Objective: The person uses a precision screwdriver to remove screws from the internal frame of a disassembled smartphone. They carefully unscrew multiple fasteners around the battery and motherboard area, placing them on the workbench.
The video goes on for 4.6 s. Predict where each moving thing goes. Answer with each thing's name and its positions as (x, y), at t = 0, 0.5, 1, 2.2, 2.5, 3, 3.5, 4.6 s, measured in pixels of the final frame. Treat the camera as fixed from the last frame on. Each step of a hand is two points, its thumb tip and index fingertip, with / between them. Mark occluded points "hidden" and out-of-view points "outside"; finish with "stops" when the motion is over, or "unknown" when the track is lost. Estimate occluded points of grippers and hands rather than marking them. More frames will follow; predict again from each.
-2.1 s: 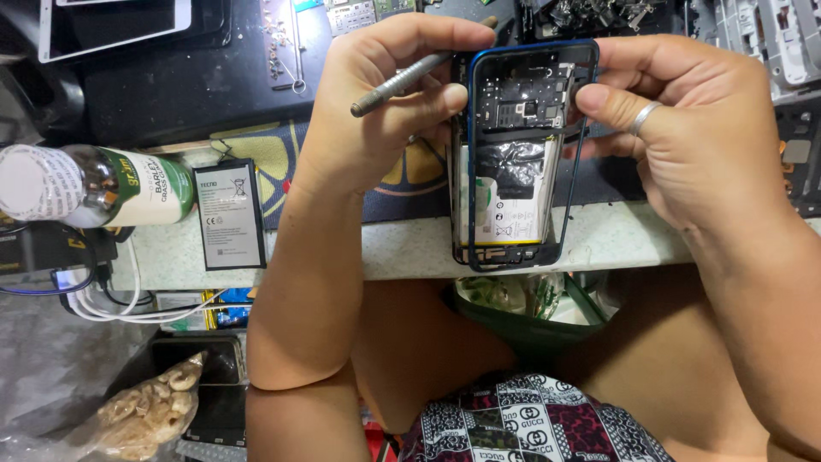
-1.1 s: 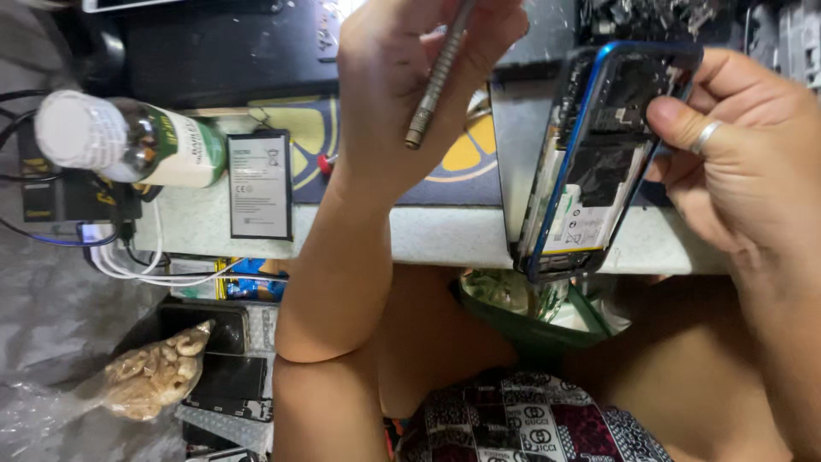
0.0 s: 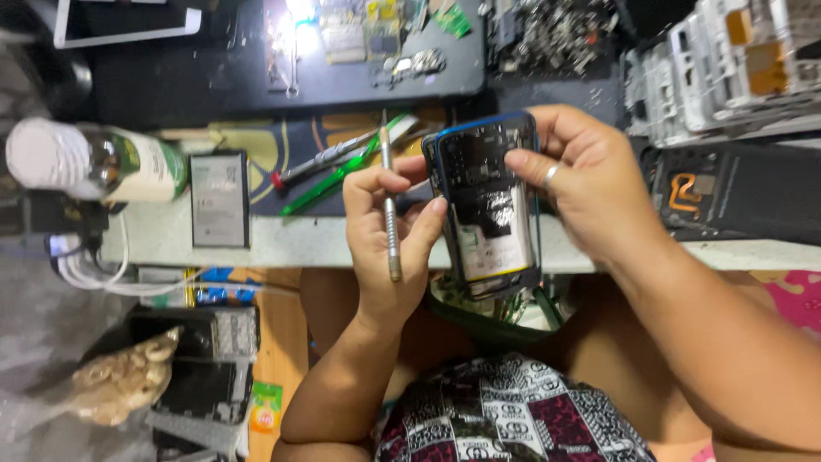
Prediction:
opened smartphone with blue frame: (488, 203) (504, 214) (485, 186) (482, 174) stops
silver metal craft knife: (390, 205) (353, 284) (375, 208) (305, 104) (314, 111) (318, 117) stops
precision screwdriver with red cap: (323, 159) (323, 159) (323, 159) (323, 159) (345, 138) (327, 137) (367, 176) (407, 144)
left hand: (441, 204)/(401, 180) (399, 260)/(375, 258) (428, 214)/(399, 197) (312, 127)/(303, 114) (336, 140)/(327, 129) (315, 153)/(308, 128) (394, 165)/(388, 122) (434, 145)/(421, 114)
right hand: (510, 156)/(505, 131) (455, 185)/(432, 152) (458, 184)/(454, 132) (473, 225)/(463, 149) (473, 227)/(463, 149) (477, 228)/(465, 152) (468, 224)/(461, 146) (472, 220)/(462, 143)

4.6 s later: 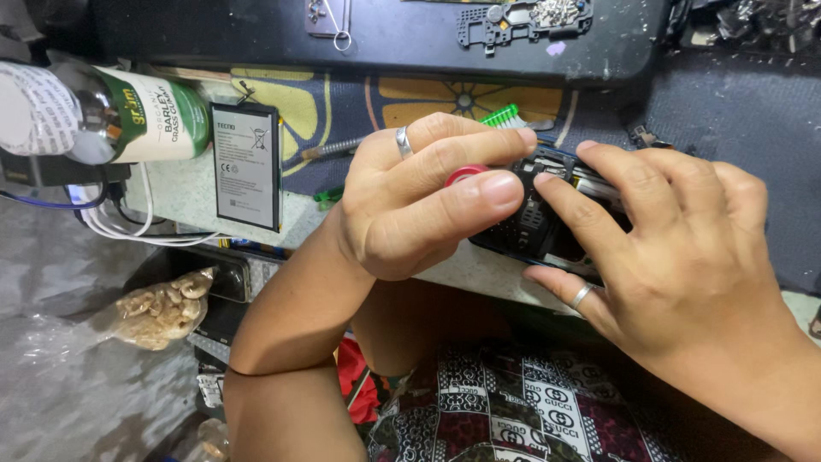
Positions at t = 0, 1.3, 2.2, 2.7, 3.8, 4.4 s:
precision screwdriver with red cap: (472, 175) (481, 155) (472, 147) (447, 148) (499, 128) (503, 119)
left hand: (514, 198)/(509, 177) (518, 175)/(529, 151) (518, 170)/(474, 125) (520, 172)/(490, 142) (526, 185)/(508, 142) (521, 177)/(517, 125)
right hand: (539, 273)/(550, 175) (540, 277)/(554, 176) (540, 277)/(552, 179) (540, 276)/(552, 178) (551, 282)/(568, 176) (550, 273)/(570, 172)

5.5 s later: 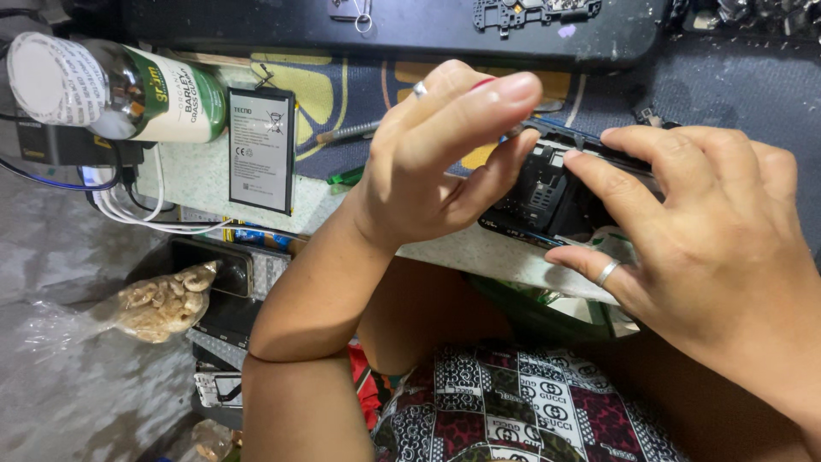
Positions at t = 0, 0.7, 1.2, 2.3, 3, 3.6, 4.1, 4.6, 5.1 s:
precision screwdriver with red cap: (503, 109) (490, 124) (499, 127) (517, 159) (504, 156) (506, 144) (505, 171) (498, 150) (483, 139)
small black phone part with orange flex: (655, 119) (655, 119) (655, 119) (655, 119) (655, 119) (655, 119) (655, 119) (655, 119) (693, 126)
left hand: (530, 128)/(499, 93) (529, 133)/(522, 108) (531, 134)/(546, 118) (542, 173)/(568, 168) (526, 165)/(517, 130) (533, 162)/(530, 137) (539, 185)/(495, 142) (529, 163)/(446, 112) (520, 150)/(440, 104)
right hand: (559, 257)/(577, 159) (561, 256)/(571, 168) (560, 256)/(570, 169) (571, 272)/(584, 173) (567, 276)/(582, 180) (563, 277)/(578, 176) (557, 223)/(572, 165) (773, 133)/(772, 119) (702, 168)/(698, 160)

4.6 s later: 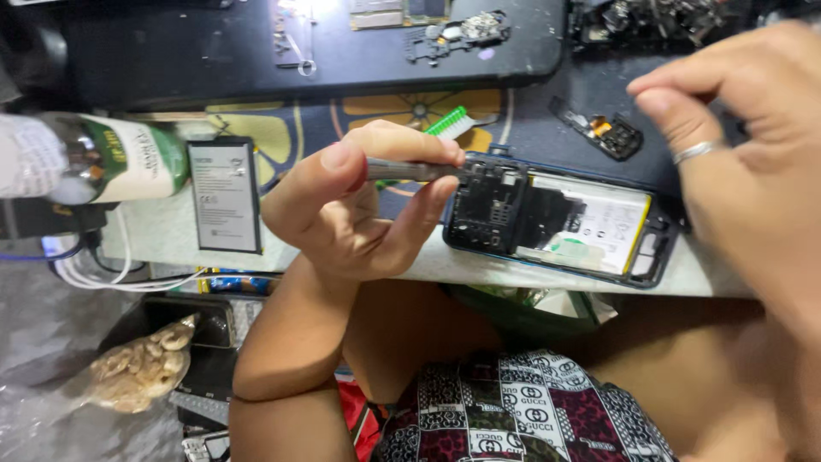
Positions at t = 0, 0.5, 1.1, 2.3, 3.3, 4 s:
opened smartphone with blue frame: (559, 221) (559, 221) (559, 221) (535, 215) (499, 225) (497, 222)
precision screwdriver with red cap: (404, 169) (395, 161) (402, 158) (461, 183) (431, 188) (412, 180)
small black phone part with orange flex: (603, 130) (582, 127) hidden (627, 136) stops
left hand: (446, 177)/(336, 144) (440, 167)/(337, 137) (442, 168)/(352, 127) (487, 192)/(497, 176) (480, 197)/(465, 191) (455, 190)/(441, 176)
right hand: (657, 127)/(655, 114) (613, 163)/(607, 156) (555, 142)/(553, 145) (541, 277)/(537, 171) (511, 275)/(498, 178) (503, 273)/(496, 180)

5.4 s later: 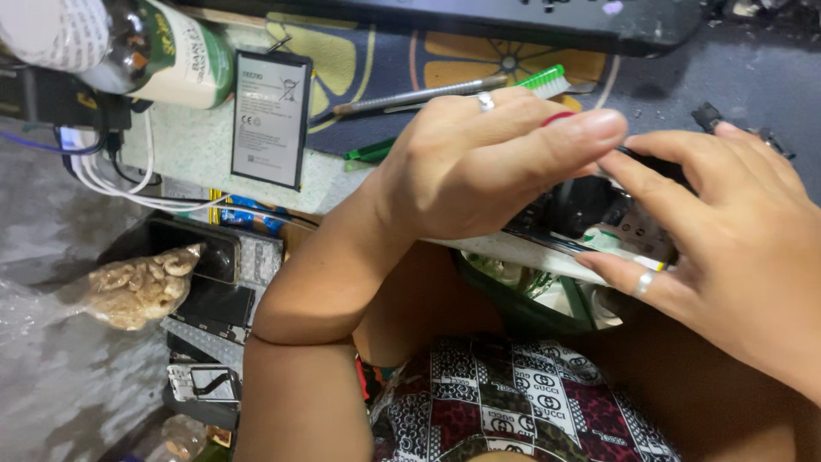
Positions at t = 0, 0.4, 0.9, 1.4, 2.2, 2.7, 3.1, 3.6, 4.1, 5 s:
opened smartphone with blue frame: (593, 205) (593, 207) (589, 201) (593, 198) (598, 188) (589, 188) (586, 193) stops
precision screwdriver with red cap: (564, 123) (581, 126) (619, 123) (572, 110) (537, 121) (522, 110) (478, 110) (455, 182) (467, 178) (496, 127)
left hand: (568, 164)/(615, 112) (552, 165)/(613, 119) (559, 174)/(643, 134) (563, 142)/(606, 90) (556, 142)/(589, 117) (539, 121)/(539, 87) (517, 115)/(504, 33) (497, 186)/(439, 163) (505, 177)/(478, 177) (537, 164)/(525, 129)
right hand: (593, 257)/(611, 151) (602, 259)/(614, 162) (591, 254)/(613, 165) (590, 257)/(616, 160) (591, 246)/(596, 150) (579, 254)/(586, 151) (579, 250)/(594, 158) (577, 267)/(586, 164) (586, 265)/(584, 164) (581, 261)/(565, 170)

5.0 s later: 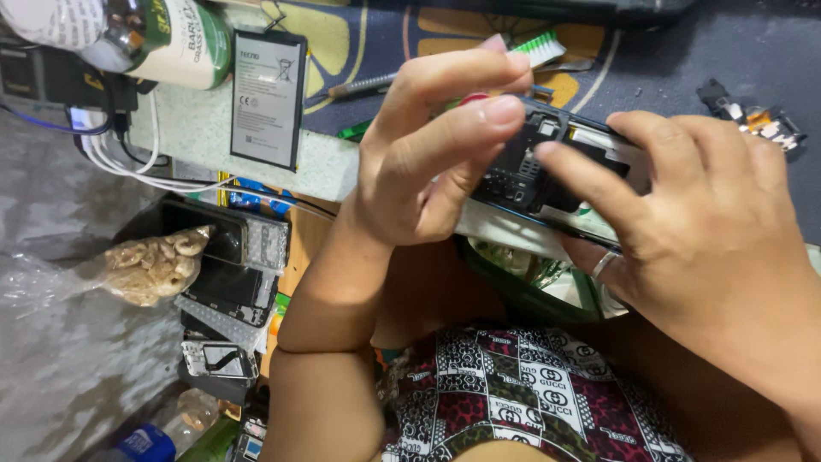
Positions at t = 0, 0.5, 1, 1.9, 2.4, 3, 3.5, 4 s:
precision screwdriver with red cap: (480, 103) (454, 112) (464, 128) (458, 129) (438, 130) (454, 132) (460, 137) (444, 123)
left hand: (524, 142)/(505, 102) (488, 138)/(454, 96) (498, 142)/(487, 132) (508, 147)/(490, 129) (472, 140)/(414, 93) (490, 139)/(446, 105) (515, 160)/(490, 142) (491, 138)/(426, 75)
right hand: (575, 244)/(557, 150) (576, 247)/(559, 162) (578, 242)/(560, 159) (588, 239)/(572, 152) (583, 243)/(573, 152) (582, 244)/(576, 152) (584, 243)/(576, 152) (587, 243)/(583, 151)

